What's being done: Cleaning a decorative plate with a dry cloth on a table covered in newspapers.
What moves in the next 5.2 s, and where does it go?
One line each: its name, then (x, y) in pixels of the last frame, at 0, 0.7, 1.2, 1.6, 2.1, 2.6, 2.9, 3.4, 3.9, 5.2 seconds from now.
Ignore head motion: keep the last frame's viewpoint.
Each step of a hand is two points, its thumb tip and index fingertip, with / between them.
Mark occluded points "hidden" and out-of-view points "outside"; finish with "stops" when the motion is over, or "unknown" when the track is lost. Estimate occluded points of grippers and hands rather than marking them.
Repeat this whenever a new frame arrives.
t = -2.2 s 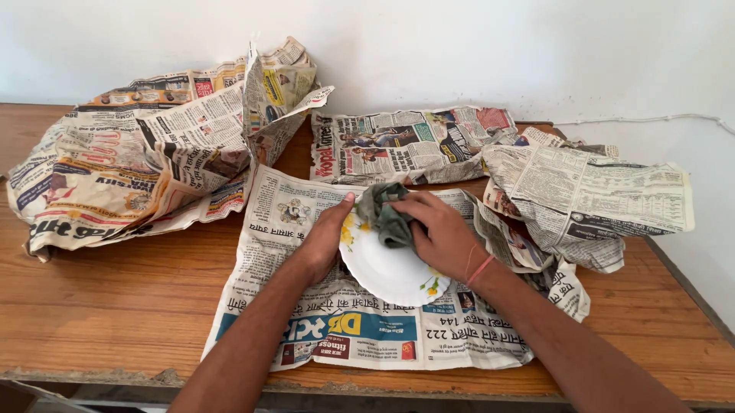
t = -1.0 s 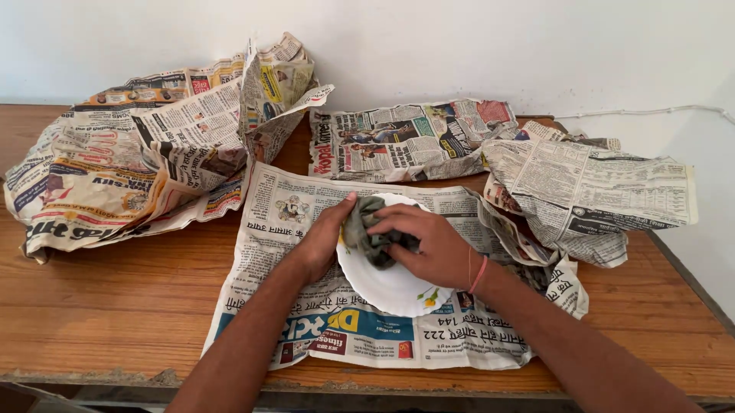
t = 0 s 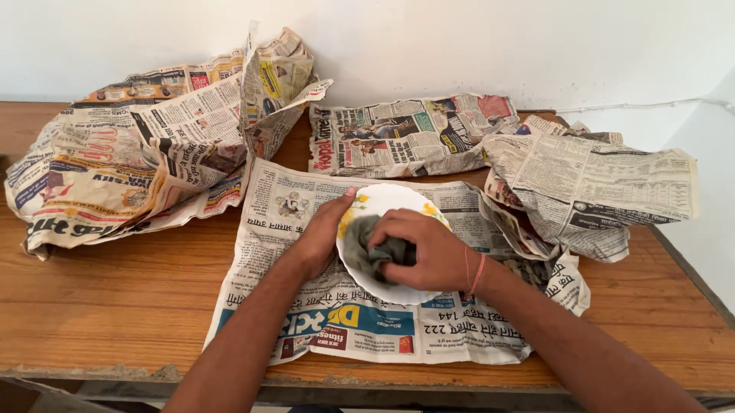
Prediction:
white plate with yellow flowers: (394, 244) (387, 221) (367, 188) (396, 227) (391, 229) (368, 197) (363, 194) (387, 218) (382, 203) (351, 186)
dark green cloth: (377, 250) (398, 190) (400, 199) (369, 203) (397, 179) (387, 205) (404, 193) (397, 174) (425, 168) (360, 222)
left hand: (349, 188)/(371, 203) (333, 179)/(356, 189) (307, 170)/(328, 169) (344, 186)/(367, 191) (342, 184)/(363, 195) (307, 169)/(331, 178) (302, 168)/(328, 177) (333, 180)/(353, 192) (319, 170)/(342, 187) (301, 174)/(320, 166)
right hand: (389, 272)/(378, 250) (404, 218)/(392, 190) (409, 226)/(408, 209) (392, 223)/(371, 205) (412, 211)/(398, 182) (402, 232)/(393, 217) (406, 221)/(404, 202) (415, 208)/(397, 178) (432, 193)/(432, 162) (383, 247)/(376, 221)

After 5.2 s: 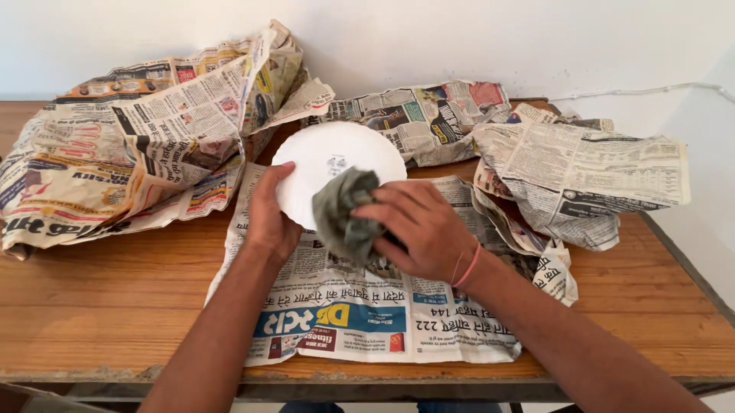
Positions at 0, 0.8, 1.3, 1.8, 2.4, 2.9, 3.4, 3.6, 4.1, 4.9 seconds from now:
white plate with yellow flowers: (339, 178) (360, 202) (360, 205) (368, 208) (370, 208) (341, 186) (357, 207) (359, 207) (360, 207) (350, 197)
dark green cloth: (347, 215) (341, 223) (383, 159) (342, 175) (347, 197) (396, 193) (369, 184) (347, 210) (394, 166) (401, 184)
left hand: (286, 166)/(307, 157) (313, 173)/(329, 175) (314, 163)/(337, 173) (307, 160)/(344, 177) (315, 166)/(342, 184) (273, 153)/(304, 159) (303, 160)/(332, 172) (299, 161)/(330, 171) (314, 165)/(334, 176) (289, 160)/(317, 169)
right hand: (371, 240)/(364, 213) (347, 265)/(320, 241) (391, 189)/(381, 156) (358, 206)/(335, 176) (358, 223)/(335, 210) (404, 207)/(402, 195) (376, 216)/(372, 193) (373, 249)/(337, 226) (399, 185)/(402, 155) (404, 201)/(411, 170)

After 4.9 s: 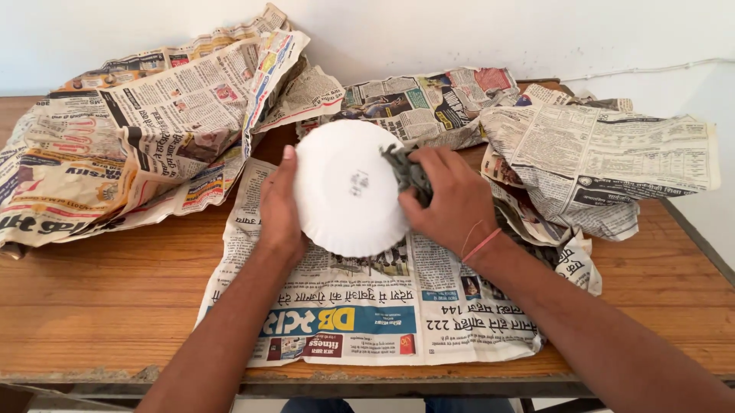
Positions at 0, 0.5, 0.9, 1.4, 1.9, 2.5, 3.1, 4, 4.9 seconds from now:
white plate with yellow flowers: (354, 188) (365, 172) (369, 173) (373, 173) (372, 173) (376, 176) (372, 174) (333, 194) (364, 217)
dark green cloth: (407, 173) (345, 205) (408, 149) (351, 183) (422, 146) (380, 152) (445, 143) (366, 233) (390, 178)
left hand: (290, 151)/(320, 160) (307, 157)/(333, 164) (318, 157)/(347, 160) (317, 160)/(345, 162) (319, 158)/(348, 161) (323, 162)/(352, 168) (312, 156)/(340, 160) (248, 145)/(315, 148) (311, 175)/(352, 176)
right hand: (410, 191)/(417, 159) (369, 228)/(340, 215) (418, 166)/(423, 127) (378, 219)/(346, 184) (438, 167)/(431, 125) (387, 194)/(367, 151) (439, 152)/(450, 125) (387, 241)/(367, 217) (393, 189)/(391, 167)

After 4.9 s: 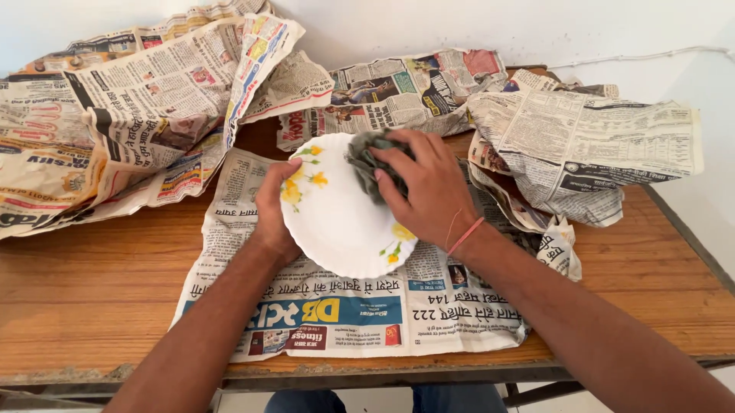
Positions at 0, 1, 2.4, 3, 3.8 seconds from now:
white plate with yellow flowers: (350, 205) (347, 201) (362, 215) (352, 198) (361, 202)
dark green cloth: (377, 164) (371, 171) (333, 212) (386, 196) (386, 178)
left hand: (294, 161)/(337, 162) (292, 162)/(331, 160) (312, 161)/(346, 163) (302, 157)/(314, 149) (312, 159)/(322, 152)
right hand: (380, 176)/(377, 153) (377, 186)/(376, 161) (359, 234)/(344, 222) (388, 214)/(395, 201) (369, 201)/(392, 188)

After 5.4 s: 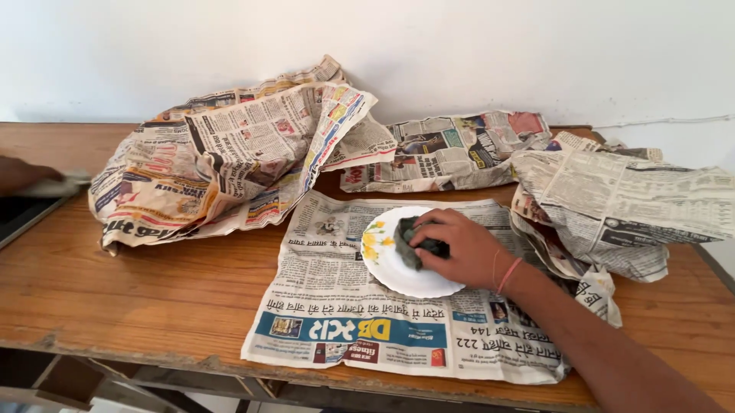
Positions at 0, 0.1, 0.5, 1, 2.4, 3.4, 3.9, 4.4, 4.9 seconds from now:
white plate with yellow flowers: (418, 251) (418, 251) (418, 251) (429, 253) (431, 253) (433, 260) stops
dark green cloth: (417, 242) (423, 235) (423, 240) (435, 219) (391, 253) (410, 236) (434, 262) (421, 225) (425, 264)
right hand: (420, 256)/(418, 246) (428, 250)/(428, 241) (421, 266)/(414, 238) (435, 237)/(433, 211) (419, 259)/(390, 246) (417, 267)/(402, 238) (439, 270)/(435, 258) (435, 246)/(417, 228) (440, 275)/(426, 272)

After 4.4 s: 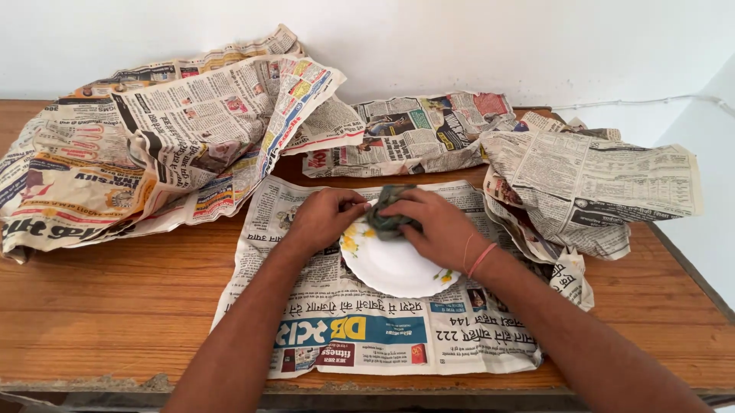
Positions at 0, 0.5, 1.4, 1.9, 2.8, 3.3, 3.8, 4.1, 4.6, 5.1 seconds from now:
white plate with yellow flowers: (401, 248) (400, 247) (404, 247) (404, 245) (390, 218) (380, 191) (367, 174) (337, 141) (376, 184) (365, 165)
dark green cloth: (389, 212) (395, 253) (394, 209) (412, 241) (428, 170) (443, 165) (445, 158) (416, 187) (449, 159) (446, 165)
left hand: (366, 209)/(362, 206) (369, 208)/(363, 207) (368, 210)/(363, 207) (368, 209)/(363, 205) (351, 173)/(353, 172) (325, 151)/(331, 152) (326, 151)/(336, 157) (285, 136)/(295, 133) (335, 155)/(341, 165) (328, 160)/(331, 157)
right hand: (403, 234)/(385, 216) (410, 263)/(396, 260) (405, 230)/(391, 210) (420, 245)/(420, 243) (434, 183)/(427, 161) (432, 178)/(448, 150) (430, 174)/(445, 143) (412, 195)/(419, 164) (435, 172)/(452, 144) (429, 175)/(446, 148)

